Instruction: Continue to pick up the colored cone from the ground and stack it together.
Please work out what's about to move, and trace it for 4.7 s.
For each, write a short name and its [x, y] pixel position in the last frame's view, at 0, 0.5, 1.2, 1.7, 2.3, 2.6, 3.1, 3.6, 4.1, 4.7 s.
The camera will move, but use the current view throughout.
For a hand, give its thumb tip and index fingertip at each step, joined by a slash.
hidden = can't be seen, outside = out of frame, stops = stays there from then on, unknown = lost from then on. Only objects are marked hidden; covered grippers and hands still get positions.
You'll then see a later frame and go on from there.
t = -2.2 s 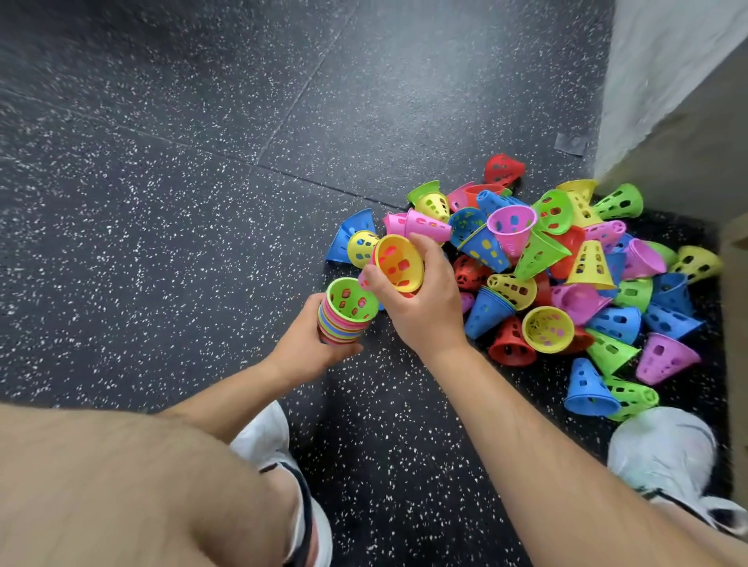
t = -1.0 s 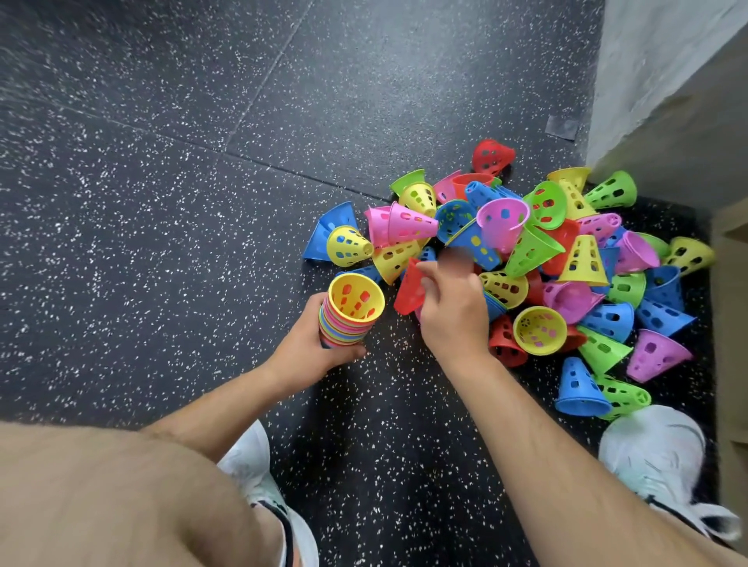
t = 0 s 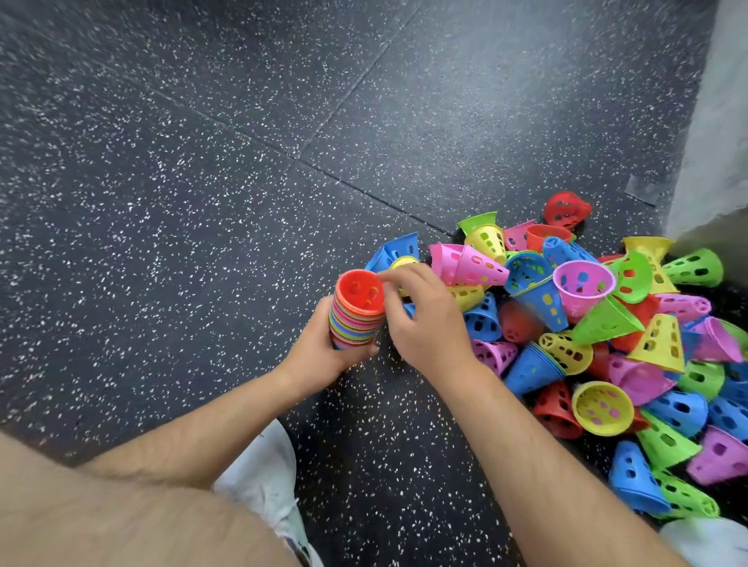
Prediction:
stack of multicolored cones: [356, 312] [357, 309] [359, 314] [365, 324] [369, 321] stops
blue cone: [382, 262] [377, 266] [401, 237] [386, 297] [379, 299] hidden hidden hidden hidden hidden
blue cone: [403, 247] [421, 231] [456, 200] [431, 272] [427, 267] [395, 295] [382, 302] [384, 303] [373, 302] hidden
blue cone: [422, 332] [422, 332] [422, 332] [422, 332] [422, 332] [422, 332] [425, 340] [451, 331] [419, 296] [384, 304]
yellow cone: [403, 265] [403, 265] [403, 265] [403, 265] [403, 265] [403, 265] [403, 265] [403, 265] [410, 296] [417, 327]
left hand: [372, 353]/[352, 309] [371, 349]/[351, 303] [375, 357]/[354, 309] [377, 364]/[362, 314] stops
right hand: [390, 286]/[382, 279] [386, 266]/[371, 255] [435, 235]/[432, 232] [397, 316]/[406, 314] [436, 291]/[436, 286] [416, 308]/[415, 300] [429, 355]/[426, 340] [422, 339]/[462, 324] [418, 296]/[437, 267] [426, 346]/[420, 329]

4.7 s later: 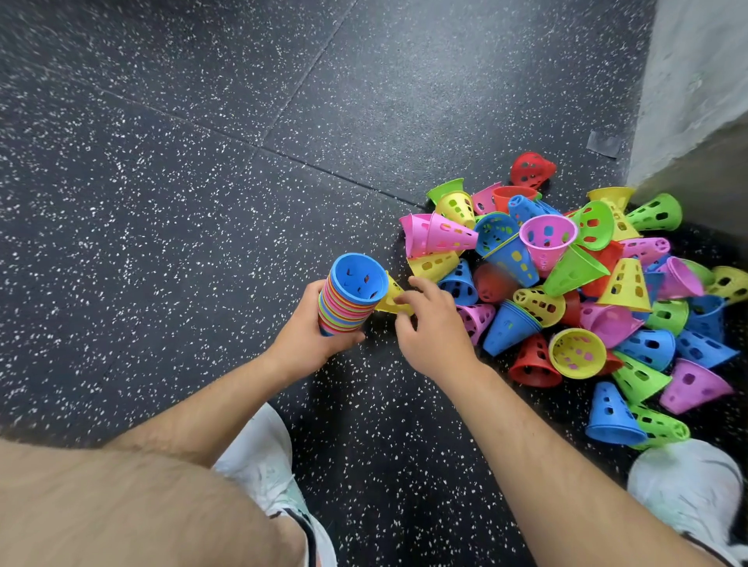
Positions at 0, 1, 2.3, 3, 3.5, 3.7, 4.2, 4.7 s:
stack of multicolored cones: [349, 297] [356, 298] [358, 297] [344, 294] [354, 290] [352, 292] [339, 289] [337, 288]
yellow cone: [394, 297] [395, 246] [373, 279] [341, 269] [365, 268] [354, 270] hidden hidden
yellow cone: [434, 265] hidden [421, 278] [382, 258] [405, 235] [382, 255] [345, 261] [336, 256]
pink cone: [414, 234] [414, 234] [414, 234] [414, 234] [414, 234] [414, 234] [414, 234] [373, 244]
right hand: [404, 313]/[397, 299] [420, 261]/[417, 253] [400, 301]/[434, 270] [383, 287]/[377, 266] [406, 262]/[399, 250] [400, 270]/[398, 271] [392, 247]/[385, 236] [383, 262]/[364, 244]

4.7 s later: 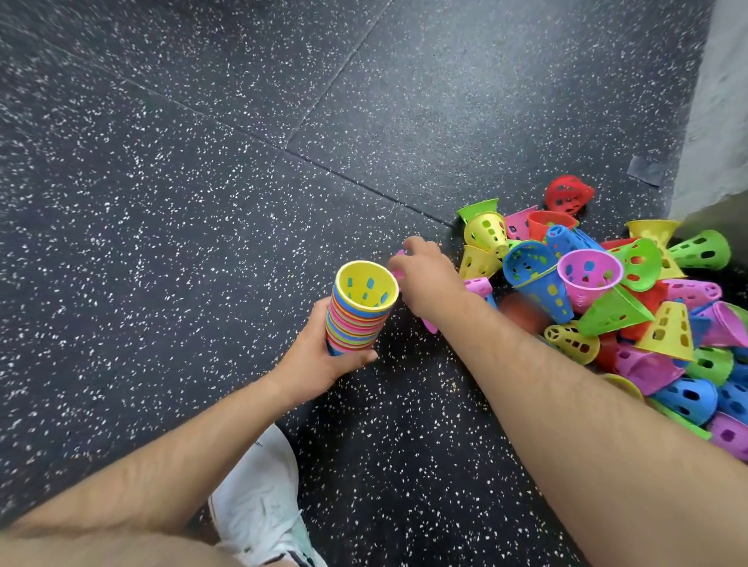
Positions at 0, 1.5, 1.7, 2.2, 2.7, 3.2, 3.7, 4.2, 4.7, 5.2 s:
stack of multicolored cones: [358, 311] [378, 313] [375, 310] [371, 308] [378, 309] [379, 306] [379, 308] [383, 309] [389, 322] [402, 328]
pink cone: [399, 264] [410, 314] [403, 305] [393, 300] [405, 308] hidden hidden hidden hidden hidden
pink cone: [452, 327] [452, 327] [436, 322] [437, 288] [436, 292] [411, 290] [409, 292] [417, 295] hidden hidden
pink cone: [477, 288] hidden hidden hidden hidden [453, 297] [447, 298] [472, 263] [424, 297] [428, 310]
pink cone: [561, 409] [561, 409] [561, 409] [561, 409] [561, 409] [561, 409] [561, 409] [561, 409] [538, 399] [525, 393]
left hand: [370, 356]/[349, 307] [382, 363]/[366, 308] [380, 360]/[364, 308] [376, 358]/[358, 308] [384, 358]/[367, 306] [385, 355]/[366, 305] [383, 359]/[366, 306] [384, 359]/[368, 309] [387, 368]/[380, 318] [400, 377]/[390, 320]
right hand: [407, 284]/[388, 262] [447, 303]/[430, 289] [439, 315]/[406, 299] [445, 280]/[446, 282] [443, 278]/[431, 268] [461, 302]/[448, 285] [463, 324]/[447, 279] [478, 275]/[483, 284] [437, 309]/[440, 319] [484, 375]/[489, 368]

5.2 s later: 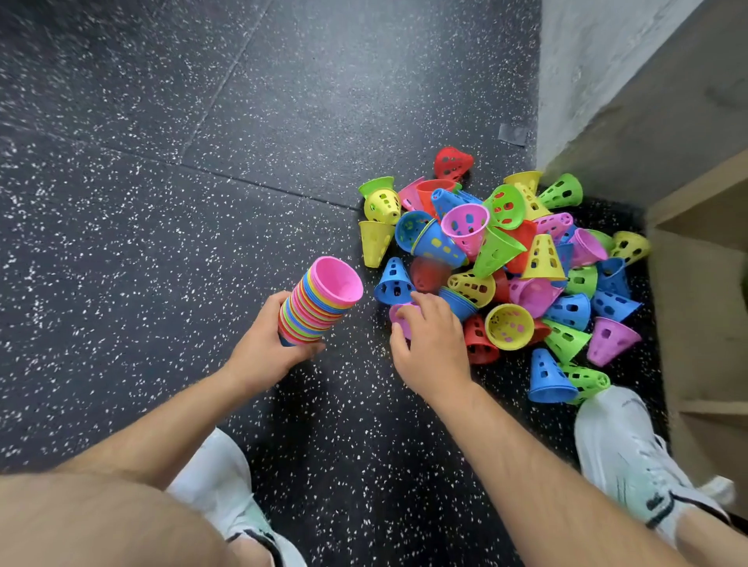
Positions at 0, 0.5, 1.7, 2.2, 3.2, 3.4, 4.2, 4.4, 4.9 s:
stack of multicolored cones: [317, 304] [361, 314] [355, 303] [352, 299] [365, 312] [367, 312] [376, 320] [376, 317] [380, 314]
pink cone: [335, 282] [378, 293] hidden hidden hidden hidden hidden hidden hidden
pink cone: [403, 319] [419, 309] [371, 277] [365, 271] hidden hidden hidden hidden hidden
blue cone: [394, 282] [394, 282] [394, 282] [399, 275] [403, 286] [402, 287] [411, 301] [409, 297] [414, 293]
blue cone with green cone inside: [458, 304] [458, 304] hidden hidden hidden hidden [440, 324] [437, 327] [462, 258]
left hand: [324, 349]/[304, 300] [362, 362]/[348, 310] [359, 351]/[341, 303] [356, 348]/[339, 301] [369, 358]/[354, 305] [370, 360]/[355, 307] [372, 365]/[363, 312] stops
right hand: [398, 329]/[403, 323] [402, 330]/[429, 300] [417, 287]/[413, 270] [405, 296]/[405, 281] [394, 300]/[407, 273] [409, 301]/[415, 277] [450, 320]/[464, 302] [450, 317]/[454, 313] [485, 276]/[489, 264]

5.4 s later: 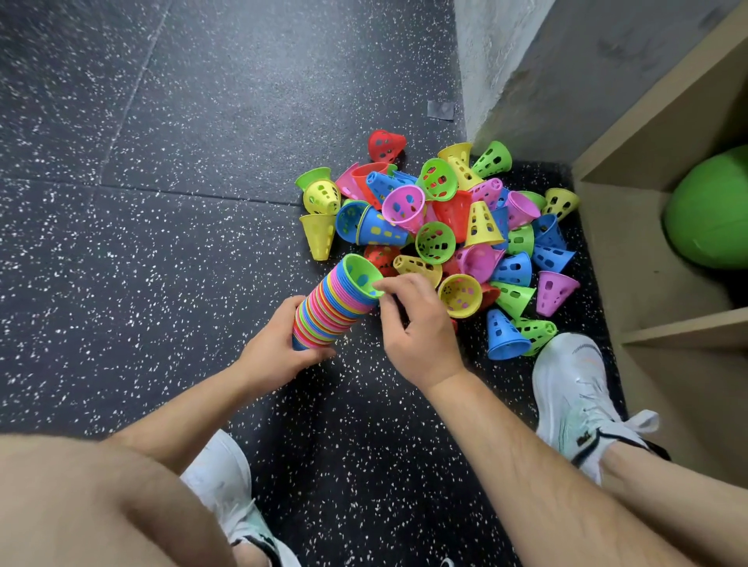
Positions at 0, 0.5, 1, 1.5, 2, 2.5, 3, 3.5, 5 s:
stack of multicolored cones: [334, 304] [352, 323] [353, 325] [352, 321] [353, 325] [353, 325] [350, 318] [344, 311] [341, 302]
blue cone with green cone inside: [360, 278] [387, 308] [388, 311] [387, 306] hidden hidden hidden hidden hidden
red cone: [435, 310] [435, 310] [435, 323] [429, 277] [393, 311] [394, 312] [389, 301] [378, 289] hidden
pink cone with yellow cone inside: [459, 296] [459, 296] [459, 296] [459, 296] [459, 296] [445, 318] [438, 285] [413, 252] [372, 275]
left hand: [333, 353]/[318, 304] [336, 366]/[328, 316] [336, 368]/[329, 317] [337, 365]/[327, 314] [336, 368]/[329, 316] [336, 369]/[328, 317] [336, 365]/[326, 316] [335, 360]/[322, 311] [333, 355]/[319, 305]
right hand: [387, 295]/[379, 286] [435, 336]/[431, 323] [444, 321]/[444, 319] [452, 269]/[450, 261] [425, 305]/[421, 294] [457, 325]/[452, 307] [459, 277]/[459, 268] [434, 248]/[435, 243] [428, 280]/[428, 287]

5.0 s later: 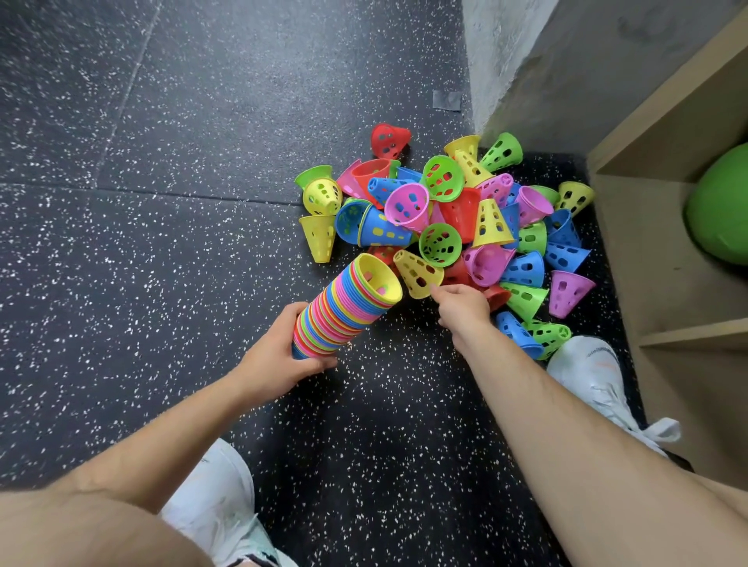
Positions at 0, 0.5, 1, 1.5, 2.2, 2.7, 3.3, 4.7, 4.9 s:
stack of multicolored cones: [344, 309] [342, 307] [329, 294] [325, 289] [316, 283] [318, 290] [298, 289] [306, 228] outside
yellow cone: [418, 275] [417, 232] [350, 257] [342, 243] [318, 231] [323, 246] hidden hidden hidden
red cone: [383, 254] [383, 254] [384, 262] [384, 268] [363, 289] [354, 204] [310, 242] hidden hidden
blue cone with yellow cone inside: [383, 228] [383, 228] [383, 228] [383, 228] [383, 228] [383, 228] [383, 228] [326, 178] outside
left hand: [336, 364]/[320, 312] [334, 364]/[319, 311] [328, 354]/[308, 308] [327, 347]/[305, 303] [319, 341]/[298, 301] [322, 350]/[300, 308] [310, 349]/[286, 308] [318, 303]/[296, 260] [349, 112]/[312, 46]
right hand: [434, 283]/[434, 290] [456, 236]/[451, 231] [391, 267]/[379, 264] [386, 250]/[399, 252] [372, 269]/[372, 279] [377, 195]/[372, 197] [360, 248]/[357, 228] [332, 211]/[316, 144] outside

